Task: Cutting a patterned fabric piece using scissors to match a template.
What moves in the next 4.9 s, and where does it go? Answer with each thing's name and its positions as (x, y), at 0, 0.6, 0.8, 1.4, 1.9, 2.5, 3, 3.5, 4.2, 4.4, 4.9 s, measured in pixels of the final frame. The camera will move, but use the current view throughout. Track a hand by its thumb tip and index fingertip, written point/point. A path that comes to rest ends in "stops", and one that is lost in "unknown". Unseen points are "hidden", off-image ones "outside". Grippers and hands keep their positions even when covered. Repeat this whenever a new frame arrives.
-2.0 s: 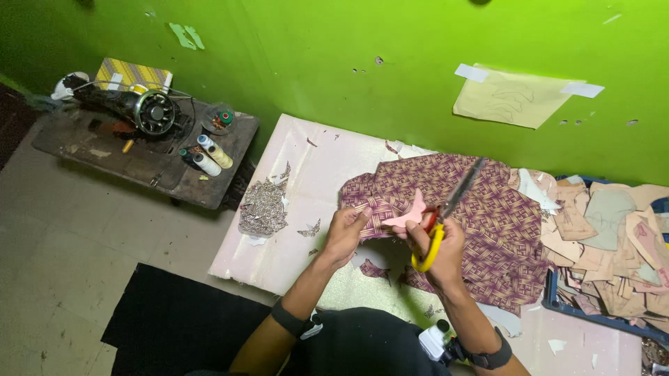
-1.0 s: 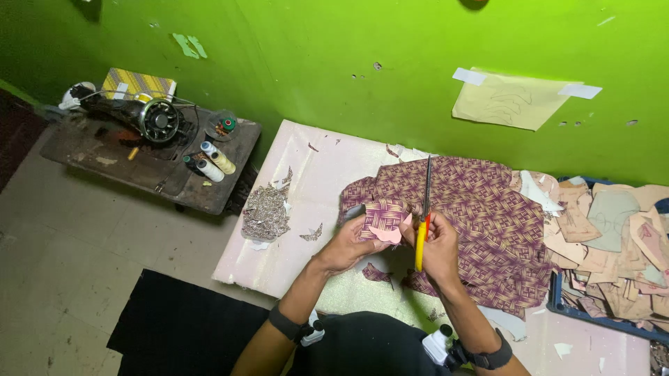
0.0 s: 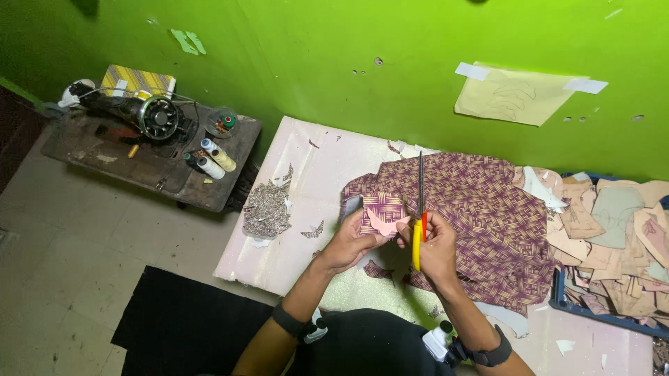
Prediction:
scissors with yellow and red handles: (420, 215) (415, 217) (414, 217) (414, 218) (419, 230) (406, 265) (399, 256) (396, 254) stops
pink paper template: (386, 226) (383, 229) (382, 229) (380, 229) (372, 214) (372, 184) (368, 199) (368, 205) stops
left hand: (381, 237)/(385, 209) (380, 233)/(384, 209) (377, 225)/(382, 208) (382, 232)/(383, 208) (374, 217)/(374, 195) (376, 185)/(374, 162) (374, 201)/(368, 179) (375, 207)/(370, 185) stops
right hand: (400, 225)/(406, 222) (396, 228)/(403, 225) (395, 228)/(402, 226) (395, 228)/(401, 225) (401, 237)/(400, 239) (413, 267)/(393, 283) (404, 258)/(383, 269) (398, 255)/(381, 269) (397, 253)/(380, 268) (398, 254)/(381, 270) (400, 253)/(385, 275)

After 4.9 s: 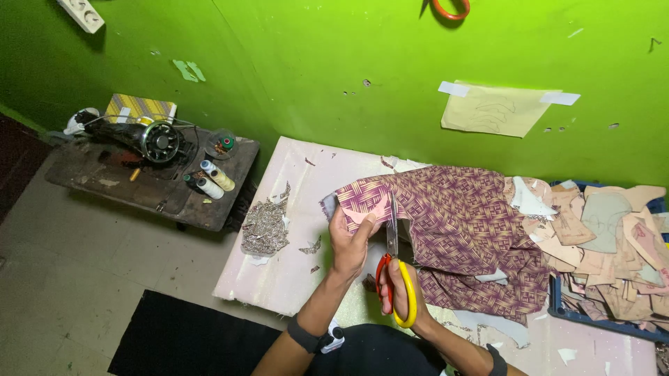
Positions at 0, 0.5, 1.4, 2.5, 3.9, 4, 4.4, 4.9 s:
scissors with yellow and red handles: (394, 258) (394, 260) (395, 258) (399, 254) (421, 270) (422, 272) (425, 271) (430, 272)
pink paper template: (367, 215) (366, 216) (369, 220) (372, 223) (361, 235) (358, 236) (354, 237) (356, 241)
left hand: (372, 215)/(366, 196) (372, 217)/(366, 197) (375, 220)/(369, 201) (377, 225)/(372, 206) (362, 238)/(367, 208) (360, 239)/(367, 207) (360, 247)/(370, 214) (362, 248)/(373, 217)
right hand: (397, 259)/(384, 282) (394, 263)/(384, 288) (400, 260)/(383, 281) (406, 255)/(386, 275) (435, 275)/(422, 296) (436, 279)/(425, 297) (444, 280)/(424, 295) (453, 283)/(435, 296)

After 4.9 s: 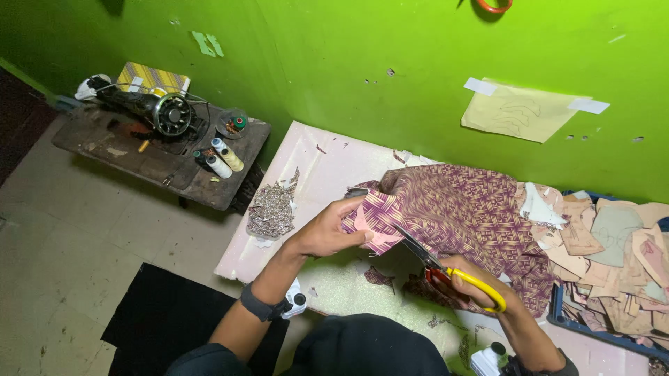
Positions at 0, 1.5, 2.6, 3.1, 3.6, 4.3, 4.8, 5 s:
scissors with yellow and red handles: (437, 266) (447, 272) (442, 270) (438, 268) (433, 269) (421, 267) stops
pink paper template: (367, 230) (381, 248) (380, 247) (384, 248) (391, 251) (396, 250) (403, 244) (403, 244)
left hand: (373, 237)/(385, 206) (378, 251)/(404, 219) (380, 254)/(404, 221) (384, 257)/(407, 223) (388, 257)/(410, 220) (392, 255)/(405, 213) (405, 251)/(415, 210) (405, 251)/(414, 213)
right hand: (462, 279)/(438, 291) (475, 297)/(466, 283) (471, 297)/(466, 277) (462, 297)/(458, 276) (458, 298)/(448, 278) (451, 295)/(424, 287) (441, 294)/(403, 287) (440, 294)/(405, 290)

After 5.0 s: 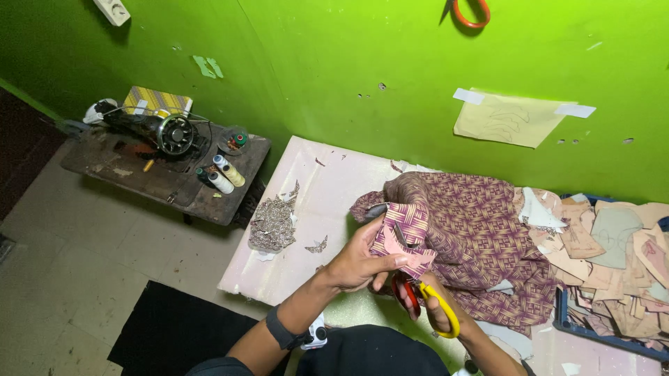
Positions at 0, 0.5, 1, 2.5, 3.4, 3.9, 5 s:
scissors with yellow and red handles: (416, 280) (414, 282) (416, 282) (456, 303) (397, 255) (407, 254) (422, 259)
pink paper template: (400, 255) (401, 257) (404, 264) (328, 227) (335, 247) (343, 248) (362, 250)
large purple patterned fabric: (468, 237) (467, 238) (467, 240) (440, 243) stops
small purple patterned fabric piece: hidden hidden hidden (329, 225) (335, 245) (344, 246) (364, 247)
left hand: (402, 261)/(410, 224) (405, 265)/(411, 230) (404, 271)/(411, 227) (334, 232)/(330, 191) (330, 250)/(319, 190) (331, 246)/(319, 196) (350, 235)/(361, 232)
right hand: (439, 304)/(405, 302) (432, 301)/(390, 278) (434, 306)/(397, 280) (485, 316)/(455, 340) (358, 255)/(365, 251) (369, 250)/(376, 249) (384, 254)/(397, 255)

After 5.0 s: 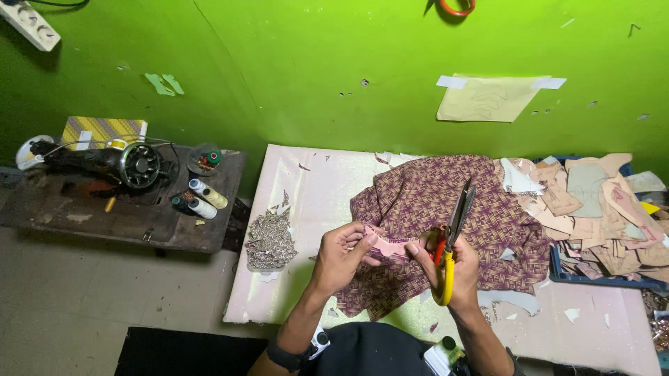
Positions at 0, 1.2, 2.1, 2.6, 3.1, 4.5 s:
scissors with yellow and red handles: (450, 247) (432, 244) (433, 234) (433, 234) (429, 264) (407, 268)
pink paper template: (388, 248) (394, 269) (392, 242) (391, 242) (361, 205) (363, 206)
small purple patterned fabric piece: (389, 244) (390, 274) (392, 234) (389, 235) (363, 203) (362, 203)
left hand: (374, 235)/(382, 231) (393, 268)/(396, 258) (394, 246)/(393, 230) (397, 252)/(395, 233) (370, 213)/(364, 201) (372, 211)/(362, 201)
right hand: (410, 248)/(423, 247) (404, 251)/(421, 245) (403, 246)/(416, 240) (403, 243)/(420, 240) (422, 270)/(417, 274) (404, 279)/(402, 279)

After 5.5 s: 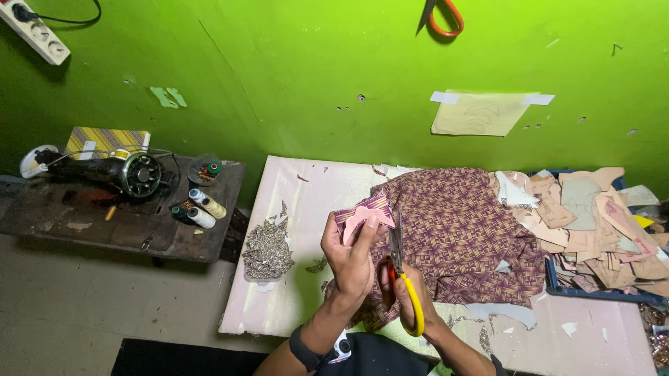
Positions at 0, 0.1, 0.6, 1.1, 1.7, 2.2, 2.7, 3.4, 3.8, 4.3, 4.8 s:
scissors with yellow and red handles: (399, 272) (399, 272) (403, 273) (403, 274) (406, 275) (408, 278) (409, 276) (405, 269) (405, 270) (408, 267) (439, 246)
pink paper template: (365, 216) (365, 216) (364, 213) (364, 215) (365, 215) (364, 216) (365, 217) (371, 217) (372, 217) (376, 221) (385, 239)
small purple patterned fabric piece: (363, 213) (363, 213) (363, 211) (364, 213) (366, 213) (366, 214) (367, 215) (372, 214) (368, 214) (370, 216) (382, 233)
left hand: (372, 219)/(363, 214) (372, 219)/(363, 214) (369, 218)/(361, 209) (371, 222)/(363, 211) (373, 222)/(366, 214) (371, 224)/(365, 211) (373, 225)/(366, 210) (379, 225)/(373, 214) (381, 223)/(373, 213) (382, 228)/(377, 214) (389, 247)/(388, 232)
right hand: (402, 282)/(388, 288) (402, 281)/(389, 288) (402, 284)/(394, 291) (405, 285)/(397, 290) (405, 287)/(403, 290) (405, 290)/(409, 293) (404, 289)/(410, 290) (406, 282)/(399, 286) (400, 281)/(402, 286) (401, 280)/(404, 285) (404, 258)/(414, 251)

